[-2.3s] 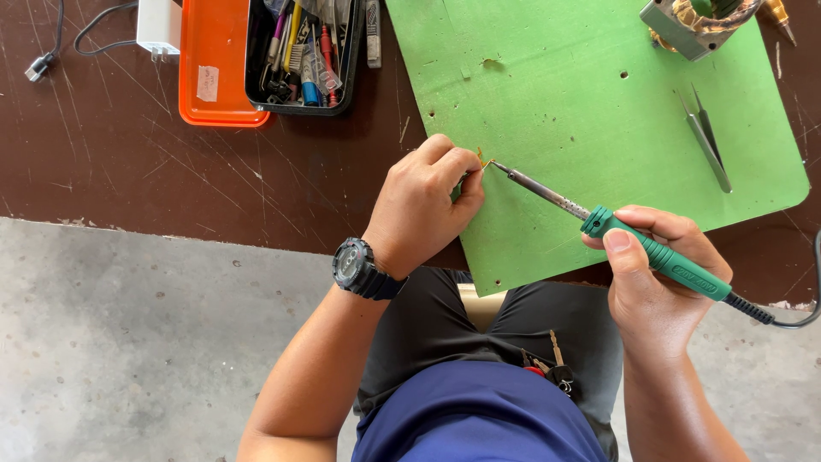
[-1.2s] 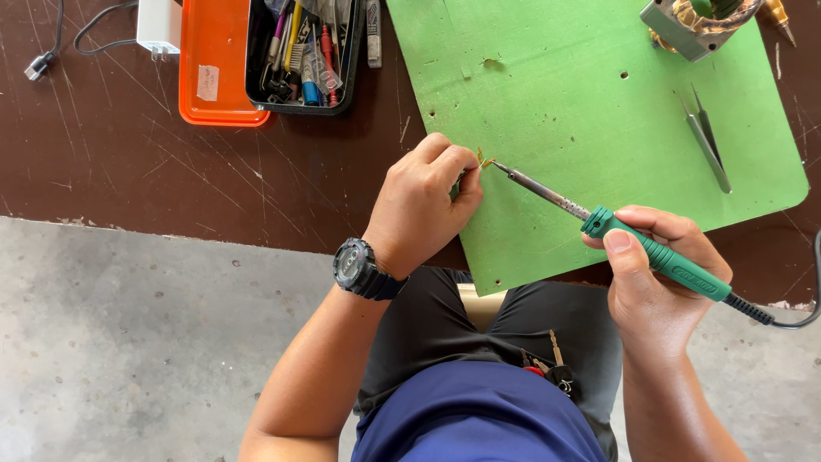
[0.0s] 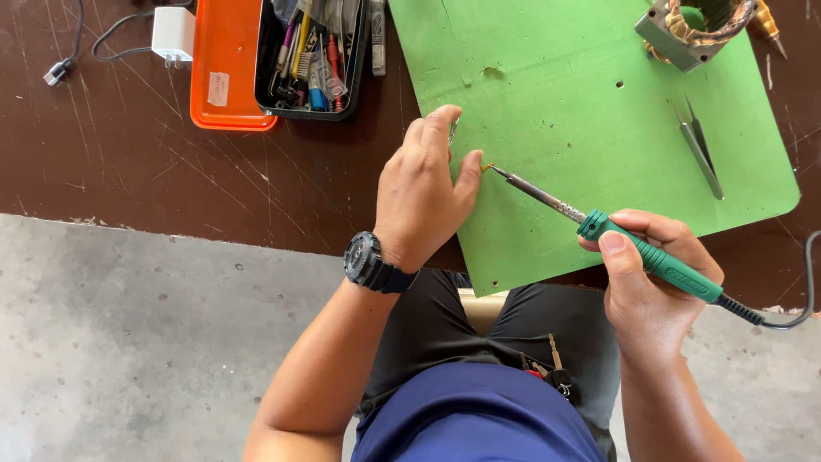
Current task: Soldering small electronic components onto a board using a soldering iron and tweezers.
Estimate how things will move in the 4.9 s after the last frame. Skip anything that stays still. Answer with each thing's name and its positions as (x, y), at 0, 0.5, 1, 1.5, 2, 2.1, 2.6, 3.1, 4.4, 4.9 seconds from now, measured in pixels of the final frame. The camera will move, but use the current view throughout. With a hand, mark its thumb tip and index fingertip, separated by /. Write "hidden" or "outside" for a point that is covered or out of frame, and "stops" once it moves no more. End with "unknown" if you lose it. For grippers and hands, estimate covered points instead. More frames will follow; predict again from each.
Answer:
green-handled soldering iron: (608, 234) (607, 232) (607, 233) (609, 233) (609, 233) (609, 233) (609, 234) (612, 235) (631, 216) (618, 230)
right hand: (615, 233)/(617, 222) (614, 232)/(617, 221) (614, 233)/(617, 223) (616, 236)/(621, 223) (615, 233)/(619, 223) (615, 233)/(619, 223) (616, 233)/(617, 223) (619, 233)/(621, 225) (647, 216)/(659, 207) (635, 229)/(639, 229)

